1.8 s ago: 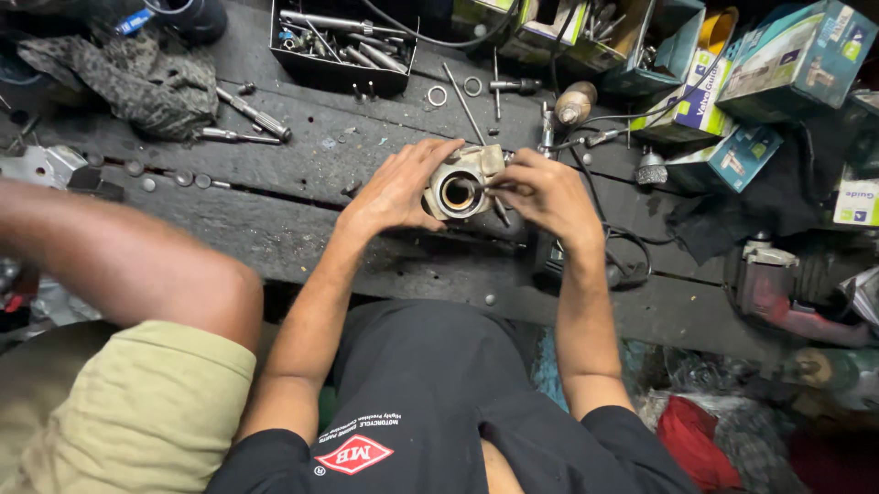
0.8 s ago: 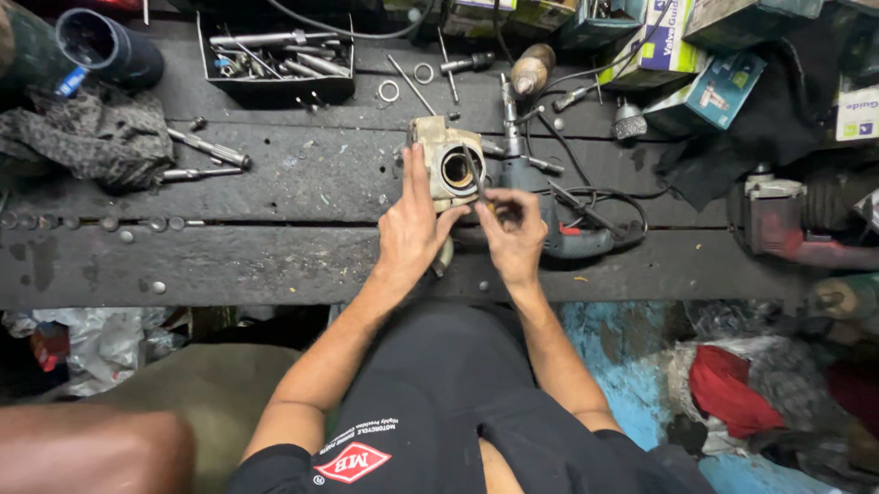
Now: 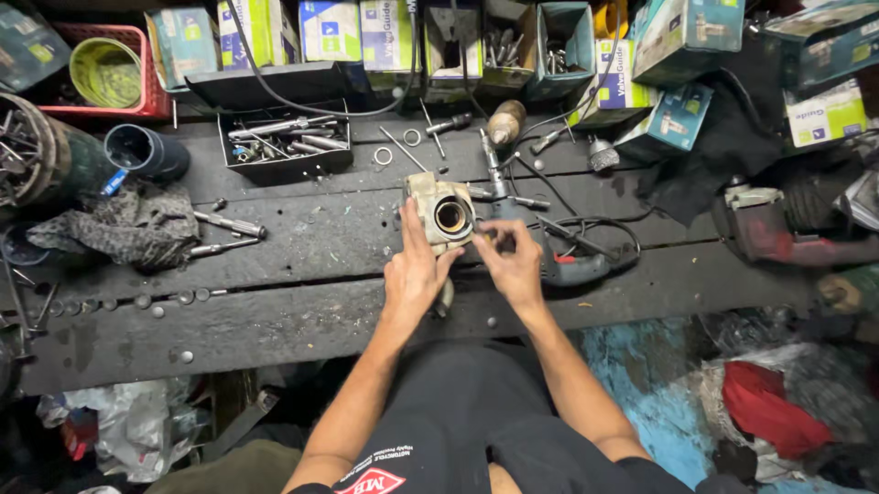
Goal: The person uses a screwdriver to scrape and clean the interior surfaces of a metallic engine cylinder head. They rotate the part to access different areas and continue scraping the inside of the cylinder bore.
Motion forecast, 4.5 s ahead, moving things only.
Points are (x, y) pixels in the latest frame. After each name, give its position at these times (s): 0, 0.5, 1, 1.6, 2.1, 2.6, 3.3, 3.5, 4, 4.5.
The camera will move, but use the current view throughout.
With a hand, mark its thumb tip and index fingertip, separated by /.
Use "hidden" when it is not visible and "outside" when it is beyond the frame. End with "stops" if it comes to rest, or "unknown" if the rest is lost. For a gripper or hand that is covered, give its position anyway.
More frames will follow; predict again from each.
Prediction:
screwdriver with yellow-brown handle: (490, 235) (494, 225) (495, 232) (488, 249) (487, 246) (494, 246) (495, 241) (506, 235) (520, 232) (515, 246)
right hand: (478, 239)/(489, 229) (481, 226)/(490, 216) (483, 231)/(492, 222) (484, 258)/(493, 249) (487, 252)/(498, 249) (488, 252)/(497, 245) (488, 246)/(503, 247) (498, 242)/(521, 242) (512, 241)/(547, 232) (519, 256)/(537, 245)

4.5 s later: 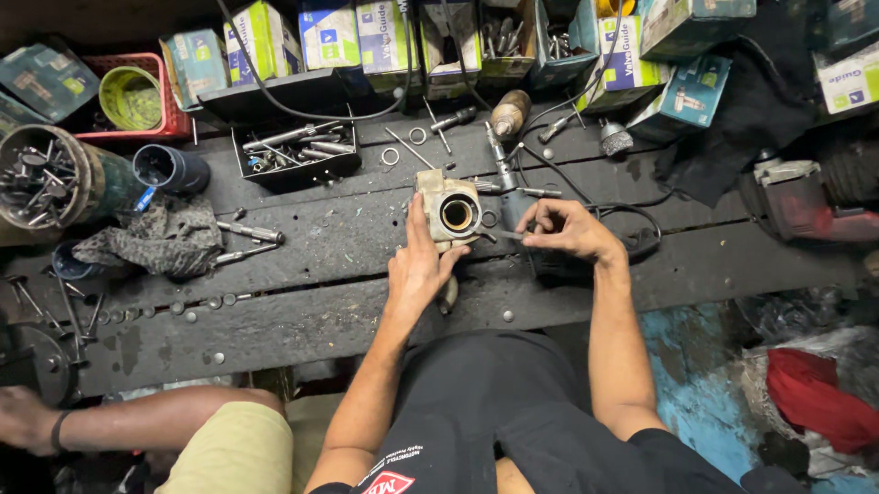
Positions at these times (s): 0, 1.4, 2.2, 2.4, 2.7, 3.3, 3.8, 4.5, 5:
metal engine cylinder head: (449, 209) (456, 213) (455, 204) (452, 197) (436, 204) (449, 260) (448, 265) (442, 256) (441, 254)
screwdriver with yellow-brown handle: (522, 236) (676, 230) (546, 246) (536, 244) (539, 239) (496, 269) (483, 247) (456, 244) (451, 240)
left hand: (466, 252)/(413, 196) (461, 251)/(407, 233) (450, 257)/(421, 237) (448, 264)/(416, 222) (444, 288)/(415, 223) (443, 307)/(401, 256) (439, 311)/(405, 265) (427, 293)/(412, 250) (428, 292)/(409, 245)
right hand: (526, 247)/(544, 234) (686, 217)/(662, 215) (546, 243)/(531, 246) (537, 240)/(524, 244) (537, 229)/(525, 232) (490, 286)/(484, 271) (479, 252)/(480, 240) (466, 254)/(455, 242) (464, 258)/(453, 249)

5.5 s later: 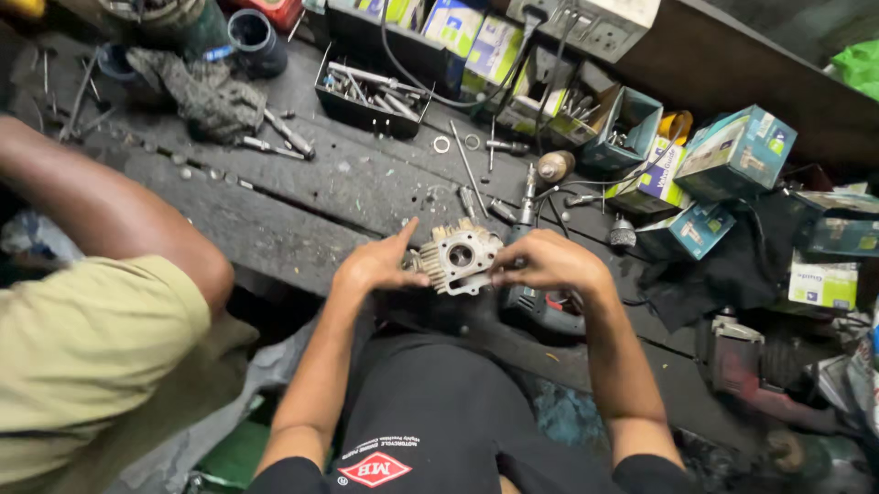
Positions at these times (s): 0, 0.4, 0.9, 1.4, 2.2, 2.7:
metal engine cylinder head: (457, 258) (476, 264) stops
screwdriver with yellow-brown handle: (508, 265) (485, 235) (461, 177) (436, 117) (427, 179) (413, 182)
left hand: (426, 286)/(412, 216) (486, 234)/(487, 238) (435, 140)/(444, 117) (444, 120)/(439, 106) (403, 205)/(404, 184) (384, 247)/(383, 239)
right hand: (497, 286)/(487, 275) (568, 243)/(588, 205) (544, 311)/(541, 302) (544, 317)/(540, 308) (510, 298)/(515, 284) (522, 318)/(567, 276)

